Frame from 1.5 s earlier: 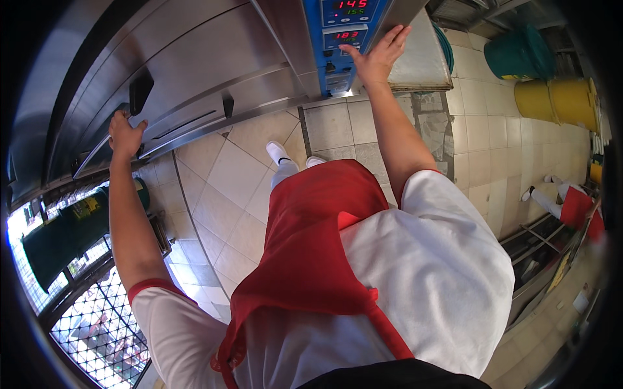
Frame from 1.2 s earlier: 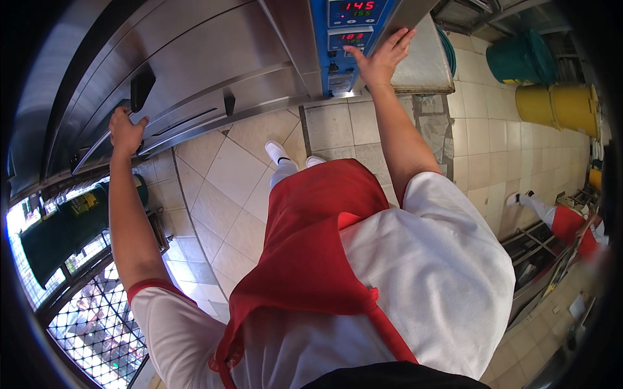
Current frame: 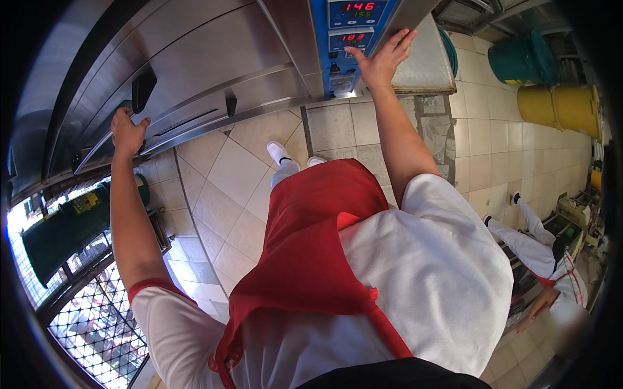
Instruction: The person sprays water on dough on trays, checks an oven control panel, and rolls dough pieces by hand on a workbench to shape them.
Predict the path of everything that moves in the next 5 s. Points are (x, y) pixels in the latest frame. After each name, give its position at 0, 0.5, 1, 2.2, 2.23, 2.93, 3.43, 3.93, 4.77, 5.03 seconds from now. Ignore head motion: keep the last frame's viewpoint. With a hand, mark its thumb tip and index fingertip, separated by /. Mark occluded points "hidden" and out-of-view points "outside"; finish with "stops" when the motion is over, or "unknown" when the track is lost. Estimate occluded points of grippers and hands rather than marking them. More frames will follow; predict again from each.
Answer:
left hand: (145, 120)/(126, 109) (145, 120)/(126, 109) (144, 120)/(126, 109) (139, 124)/(122, 113) (139, 127)/(122, 116) (140, 123)/(123, 111) (137, 125)/(120, 112) (134, 124)/(120, 111) (317, 166)/(309, 160) (341, 131)/(333, 120)

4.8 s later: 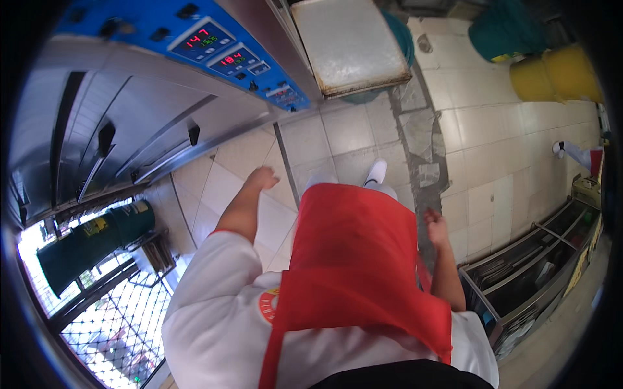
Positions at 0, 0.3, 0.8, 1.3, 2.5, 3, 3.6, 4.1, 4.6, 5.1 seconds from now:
left hand: (276, 181)/(270, 176) (302, 143)/(295, 133) (287, 138)/(286, 131) (348, 147)/(351, 144) unknown
right hand: (426, 215)/(427, 209) (428, 250)/(428, 247) (377, 286)/(377, 288) (401, 274)/(402, 273) (556, 212)/(552, 215) (592, 207)/(589, 208) (591, 238)/(588, 237) (593, 243)/(590, 244) unknown

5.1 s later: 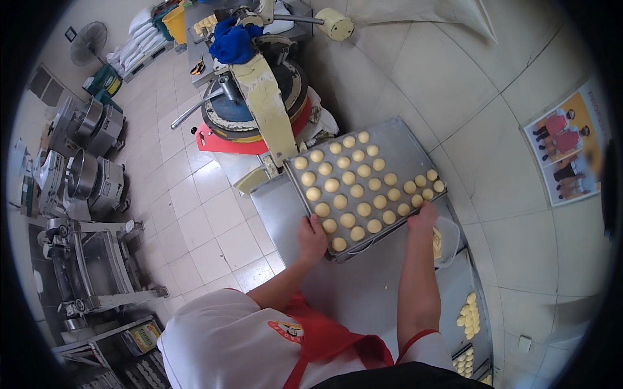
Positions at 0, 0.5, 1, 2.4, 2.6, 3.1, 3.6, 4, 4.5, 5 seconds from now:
small dough piece: hidden hidden hidden (357, 305) (378, 325) (387, 317) (377, 315) (380, 317) (385, 226) (390, 160)
small dough piece: hidden hidden hidden (397, 360) (382, 351) (397, 348) (397, 355) (393, 351) (412, 283) (400, 173)
left hand: (312, 216)/(312, 224) (352, 241)/(367, 251) (431, 323)/(433, 314) (357, 317)/(363, 315) (376, 332)/(383, 330) (383, 327)/(388, 325) (379, 323)/(385, 322) (381, 324)/(390, 321) (382, 235)/(388, 221) (388, 165)/(396, 157)
right hand: (423, 195)/(418, 190) (363, 292)/(380, 268) (454, 316)/(460, 311) (391, 356)/(397, 351) (383, 347)/(387, 342) (393, 347)/(396, 341) (390, 351)/(394, 346) (387, 347)/(393, 341) (407, 285)/(414, 277) (399, 179)/(401, 166)

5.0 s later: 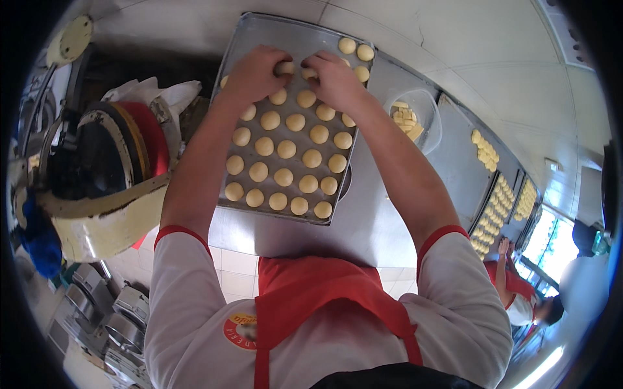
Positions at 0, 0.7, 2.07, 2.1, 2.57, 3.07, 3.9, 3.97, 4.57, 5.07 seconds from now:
small dough piece: hidden hidden (386, 238) (391, 234) (388, 218) (394, 205) (394, 237) (389, 235) (243, 57) hidden
small dough piece: hidden hidden (432, 257) (428, 254) (435, 250) (449, 246) (437, 240) (438, 241) (260, 64) hidden
left hand: (287, 75)/(288, 57) (428, 211)/(436, 200) (390, 237)/(398, 229) (395, 233)/(403, 225) (392, 221)/(399, 212) (403, 214)/(408, 208) (392, 237)/(390, 226) (386, 234)/(382, 221) (245, 66)/(241, 48) (237, 61)/(235, 27)
right hand: (314, 80)/(305, 64) (475, 161)/(484, 153) (414, 244)/(417, 237) (409, 241)/(412, 233) (408, 237)/(411, 231) (420, 229)/(422, 225) (431, 241)/(434, 233) (430, 236)/(433, 228) (271, 70)/(263, 50) (300, 99)/(306, 75)

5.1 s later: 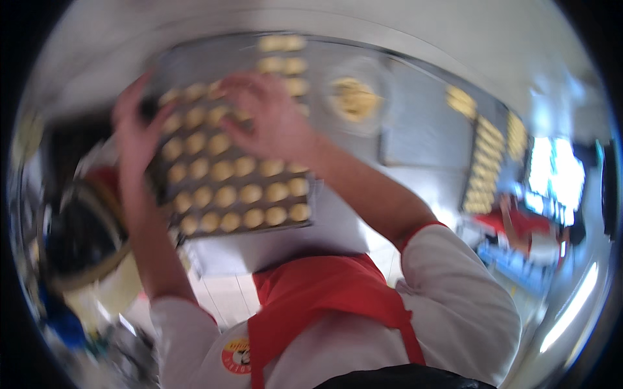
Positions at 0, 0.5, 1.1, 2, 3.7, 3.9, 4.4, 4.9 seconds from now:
small dough piece: hidden hidden (443, 188) (397, 191) (395, 185) (395, 204) (245, 120) (219, 66)
small dough piece: hidden hidden (481, 188) (422, 191) (428, 187) (437, 201) (320, 116) (241, 65)
left hand: (165, 105)/(151, 75) (415, 194)/(419, 173) (445, 191)/(443, 177) (398, 192)/(403, 185) (401, 187)/(405, 181) (398, 204)/(397, 197) (264, 126)/(246, 102) (223, 75)/(223, 56)
right hand: (230, 119)/(225, 94) (448, 113)/(457, 106) (486, 188)/(483, 183) (416, 196)/(419, 192) (420, 193)/(422, 190) (433, 203)/(433, 197) (330, 127)/(316, 105) (248, 70)/(235, 60)

